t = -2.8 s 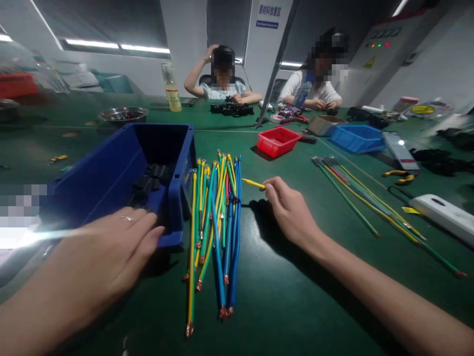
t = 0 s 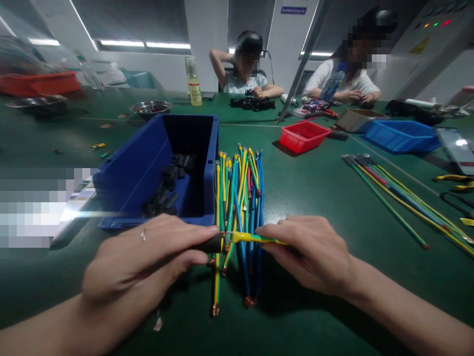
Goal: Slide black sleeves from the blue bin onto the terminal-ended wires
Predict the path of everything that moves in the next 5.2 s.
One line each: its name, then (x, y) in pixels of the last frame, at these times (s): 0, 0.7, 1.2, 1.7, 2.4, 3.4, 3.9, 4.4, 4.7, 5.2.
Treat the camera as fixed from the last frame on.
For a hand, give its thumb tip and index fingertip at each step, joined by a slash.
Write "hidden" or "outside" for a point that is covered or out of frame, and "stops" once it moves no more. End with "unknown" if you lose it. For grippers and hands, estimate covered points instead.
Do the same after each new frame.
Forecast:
yellow-green wire with yellow collar: (270, 240) (255, 258) (260, 253) (267, 244) (272, 258) (263, 261) (265, 255) (289, 189) (301, 182) (311, 182)
black sleeve: (210, 244) (216, 260) (214, 252) (224, 242) (234, 258) (237, 264) (238, 263) (268, 183) (286, 174) (295, 171)
left hand: (207, 257)/(217, 236) (211, 272)/(226, 252) (211, 280)/(214, 225) (196, 252)/(200, 234) (210, 262)/(216, 246) (217, 275)/(218, 261) (215, 275)/(215, 260) (201, 246)/(204, 232) (205, 230)/(195, 204) (205, 235)/(189, 221)
right hand: (266, 244)/(258, 238) (264, 262)/(249, 255) (269, 252)/(255, 249) (273, 247)/(259, 241) (259, 267)/(248, 252) (260, 262)/(240, 251) (266, 256)/(258, 251) (290, 197)/(290, 195) (300, 184)/(306, 187) (312, 184)/(318, 188)

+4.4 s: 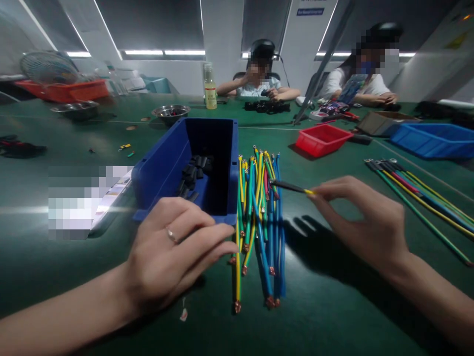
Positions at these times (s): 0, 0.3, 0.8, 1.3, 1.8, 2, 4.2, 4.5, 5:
yellow-green wire with yellow collar: (313, 194) (321, 187) (332, 187) (367, 176) (384, 179) (386, 177) hidden hidden hidden
black sleeve: (290, 187) (305, 179) (315, 176) (357, 166) (373, 168) (374, 168) hidden hidden hidden
left hand: (229, 243)/(232, 230) (228, 229)/(217, 204) (229, 234)/(211, 220) (224, 234)/(211, 219) (220, 230)/(212, 218) (220, 230)/(213, 219) unknown
right hand: (314, 201)/(315, 200) (321, 189)/(327, 193) (334, 189)/(340, 194) (368, 176)/(374, 181) (386, 176)/(393, 184) (389, 175)/(396, 184) (293, 201)/(281, 193) (290, 198)/(282, 185) (292, 203)/(281, 195)

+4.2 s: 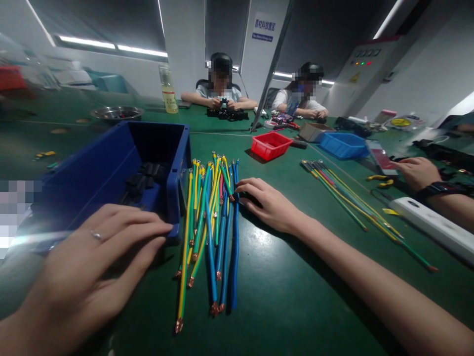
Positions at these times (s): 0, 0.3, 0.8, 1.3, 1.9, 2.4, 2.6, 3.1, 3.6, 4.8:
blue wire with ring terminal: (236, 232) (236, 222) (234, 220) (238, 201) (258, 193) (270, 189) (272, 189) (243, 199) (226, 225) (233, 218)
black sleeve: hidden hidden hidden hidden hidden hidden hidden (155, 227) (142, 230) hidden
right hand: (242, 201)/(234, 195) (240, 199)/(234, 187) (242, 203)/(233, 197) (242, 228)/(239, 240) (257, 196)/(250, 189) (268, 187)/(268, 185) (272, 186)/(272, 188) (250, 203)/(244, 199) (243, 227)/(232, 224) (245, 221)/(236, 217)

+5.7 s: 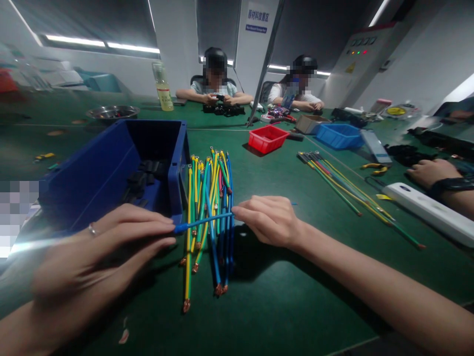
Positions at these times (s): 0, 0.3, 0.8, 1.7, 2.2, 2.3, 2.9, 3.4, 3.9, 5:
blue wire with ring terminal: (230, 215) (228, 212) (228, 210) (224, 208) (224, 208) (224, 209) (231, 204) (277, 195) (277, 192) (310, 183)
black sleeve: (163, 234) (162, 236) (165, 224) (179, 218) (182, 221) (182, 221) (196, 212) (262, 165) (253, 164) (298, 158)
left hand: (157, 239)/(172, 233) (158, 242)/(172, 237) (168, 237)/(173, 223) (167, 230)/(173, 216) (167, 233)/(178, 218) (167, 232)/(179, 217) (169, 233)/(172, 210) (171, 234)/(158, 224) (171, 233)/(157, 229) (171, 242)/(162, 230)
right hand: (245, 218)/(233, 216) (241, 214)/(234, 215) (237, 214)/(231, 213) (239, 211)/(235, 209) (240, 211)/(234, 210) (239, 210)/(234, 209) (246, 206)/(238, 204) (268, 178)/(276, 181) (272, 185)/(267, 178) (306, 172)/(303, 172)

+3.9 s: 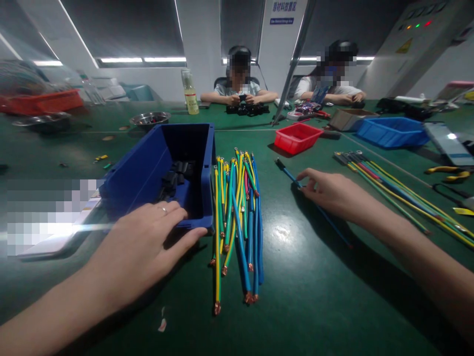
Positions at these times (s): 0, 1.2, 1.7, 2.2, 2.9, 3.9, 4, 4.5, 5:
blue wire with ring terminal: (311, 197) (351, 188) (378, 181) hidden hidden hidden hidden hidden hidden
black sleeve: (281, 165) (335, 159) (339, 151) hidden hidden hidden hidden hidden hidden
yellow-green wire with ring terminal: hidden hidden hidden hidden (280, 184) (272, 195) (271, 196) (284, 199) (258, 225)
right hand: (303, 189)/(297, 181) (345, 175)/(340, 174) (304, 185)/(295, 175) (259, 205)/(250, 193) (285, 188)/(280, 188) (272, 198)/(263, 199) (273, 197)/(263, 199) (285, 205)/(271, 202) (266, 231)/(255, 224)

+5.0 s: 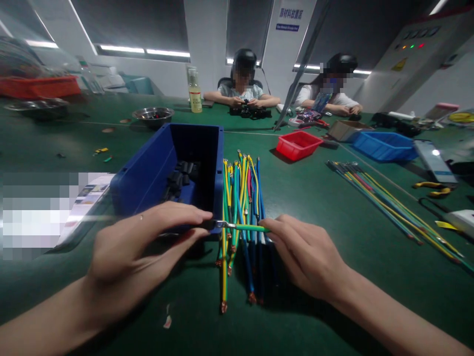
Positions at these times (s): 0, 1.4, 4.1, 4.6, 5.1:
yellow-green wire with ring terminal: (264, 229) (256, 238) (343, 175) hidden hidden
black sleeve: (207, 224) (225, 240) (333, 166) hidden hidden
left hand: (198, 234)/(205, 222) (212, 244)/(220, 234) unknown
right hand: (273, 236)/(260, 229) (269, 244)/(255, 234) (345, 180)/(338, 180) (304, 187)/(295, 186) (277, 207)/(258, 193)

